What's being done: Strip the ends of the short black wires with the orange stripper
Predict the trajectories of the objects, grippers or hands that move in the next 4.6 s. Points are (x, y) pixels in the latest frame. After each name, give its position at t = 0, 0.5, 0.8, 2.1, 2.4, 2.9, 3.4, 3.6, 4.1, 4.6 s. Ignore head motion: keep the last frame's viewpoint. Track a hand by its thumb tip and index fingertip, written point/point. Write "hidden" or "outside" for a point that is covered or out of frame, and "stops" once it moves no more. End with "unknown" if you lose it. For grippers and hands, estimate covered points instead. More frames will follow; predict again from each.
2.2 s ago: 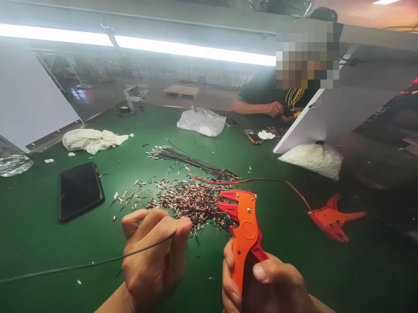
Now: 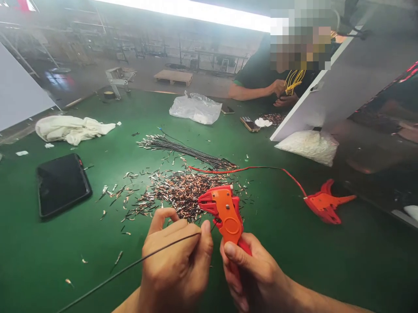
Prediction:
orange wire stripper: (230, 228) (249, 219) (245, 237) (245, 249) (254, 248) (260, 239) (251, 251) (252, 253) (250, 251) (247, 250)
short black wire with blue tip: (140, 260) (158, 194) (140, 182) (150, 197) (152, 203) (152, 220) (122, 230) (121, 228) (146, 232) (146, 234)
left hand: (203, 226)/(201, 261) (190, 202)/(192, 227) (178, 183)/(171, 212) (194, 199)/(184, 224) (187, 195)/(169, 239) (199, 219)/(204, 221) (194, 215)/(202, 228) (189, 211)/(194, 227) (198, 211)/(195, 233) (196, 211)/(194, 231)
right hand: (226, 241)/(225, 259) (251, 243)/(234, 249) (250, 276)/(232, 274) (238, 292)/(237, 295) (251, 290)/(247, 303) (266, 277)/(257, 295) (256, 306)/(233, 287) (253, 305)/(240, 290) outside/(240, 305) (254, 305)/(237, 300)

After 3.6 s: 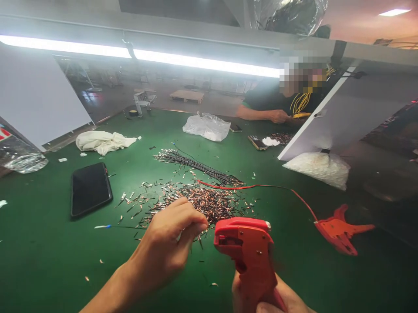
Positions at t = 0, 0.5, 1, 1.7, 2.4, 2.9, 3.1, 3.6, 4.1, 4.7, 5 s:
orange wire stripper: (257, 270) (254, 267) (252, 266) (253, 267) (259, 262) (252, 260) (254, 263) (250, 259) (249, 260) (251, 267) (251, 270)
short black wire with blue tip: (145, 229) (163, 235) (163, 237) (163, 238) (163, 237) (162, 235) (163, 235) (163, 238) (162, 241) (158, 250) (159, 251)
left hand: (200, 221)/(203, 236) (207, 222)/(204, 242) (206, 222)/(203, 240) (204, 228)/(203, 246) (205, 230)/(207, 241) (202, 223)/(207, 231) (203, 225)/(209, 233) (200, 232)/(206, 244) (195, 232)/(194, 252) (198, 253)/(183, 267) (197, 259)/(182, 268)
right hand: outside/(244, 307) outside outside outside (259, 292)/outside (261, 304)/(236, 304) (259, 311)/(225, 297) (262, 308)/(235, 305) (258, 301)/(236, 303) outside/(242, 311) outside

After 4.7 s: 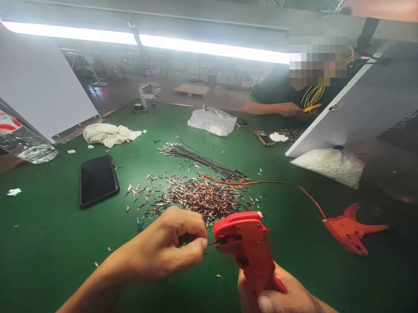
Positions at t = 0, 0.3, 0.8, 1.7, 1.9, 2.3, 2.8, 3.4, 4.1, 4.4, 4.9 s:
orange wire stripper: (257, 261) (257, 264) (267, 265) (261, 256) (262, 256) (264, 258) (265, 257) (265, 259) (270, 259) (267, 252) (262, 257)
short black wire with blue tip: (165, 240) (165, 241) (168, 240) (183, 232) (181, 227) (180, 232) (176, 229) (177, 232) (184, 228) (172, 234) (161, 226)
left hand: (204, 245)/(189, 258) (203, 251)/(188, 259) (207, 243)/(205, 252) (207, 219)/(208, 235) (207, 217)/(206, 234) (215, 220)/(212, 238) (208, 214)/(207, 228) (215, 219)/(209, 235) (215, 225)/(216, 229) (213, 222)/(213, 233) (203, 223)/(213, 237)
right hand: outside/(247, 303) outside (257, 298)/(249, 295) (264, 288)/(260, 310) (260, 287)/(251, 306) (265, 299)/(253, 311) (266, 300)/(250, 306) (264, 302)/(258, 301) (265, 299)/(257, 301) (265, 278)/(263, 301) (264, 288)/(250, 310)

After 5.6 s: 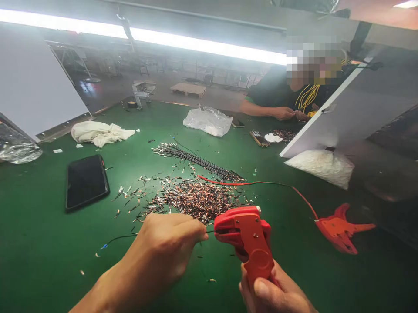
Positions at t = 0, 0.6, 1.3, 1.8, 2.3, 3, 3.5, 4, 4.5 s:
orange wire stripper: (258, 257) (285, 212) (267, 226) (267, 226) (267, 226) (263, 224) (253, 235) (253, 246) (250, 252)
short black wire with blue tip: (147, 235) (147, 228) (162, 235) (172, 250) (180, 263) (158, 219) (162, 223) (161, 229) (160, 235)
left hand: (193, 230)/(202, 243) (192, 218)/(202, 224) (212, 236)/(216, 241) (223, 253)/(228, 257) (225, 267)/(228, 286) (194, 213)/(201, 207) (196, 212)/(200, 221) (200, 219)/(200, 235) (202, 226)/(197, 245)
right hand: (257, 284)/(256, 310) (272, 229)/(267, 235) (246, 246)/(239, 233) (242, 247)/(237, 254) (250, 253)/(246, 262) (266, 234)/(271, 229) (262, 258)/(240, 252) (260, 281)/(239, 261) (264, 281)/(242, 283)

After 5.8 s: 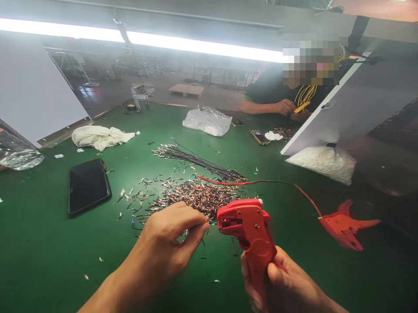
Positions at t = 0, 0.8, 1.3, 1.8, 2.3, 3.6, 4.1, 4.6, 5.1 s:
orange wire stripper: (258, 248) (259, 250) (262, 253) (259, 254) (260, 255) (279, 238) (290, 247) stops
short black wire with blue tip: (162, 233) (157, 225) (164, 223) (152, 225) (148, 230) (134, 235) (147, 242) (145, 244) (153, 245)
left hand: (202, 222)/(207, 236) (198, 225)/(212, 234) (203, 226)/(210, 240) (206, 227)/(213, 238) (203, 227)/(211, 240) (191, 221)/(195, 236) (198, 224)/(199, 239) (204, 231)/(205, 238) (211, 241)/(214, 243)
right hand: (268, 268)/(242, 280) (264, 272)/(250, 298) (271, 283)/(280, 298) (273, 283)/(257, 311) (269, 287)/(259, 312) (276, 256)/(292, 242) unknown

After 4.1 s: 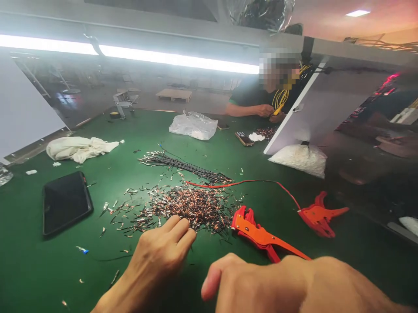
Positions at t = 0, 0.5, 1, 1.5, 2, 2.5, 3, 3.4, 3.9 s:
short black wire with blue tip: (131, 256) (127, 258) (136, 258) (141, 263) (146, 268) (158, 263) (161, 261) (161, 263) (153, 251)
left hand: (185, 231)/(186, 245) (188, 237)/(191, 245) (194, 247)/(199, 248) (193, 251)/(204, 255) (197, 245)/(202, 257) (200, 258)/(208, 267) (202, 258)/(210, 260) (204, 262)/(211, 257) (201, 245)/(207, 241)

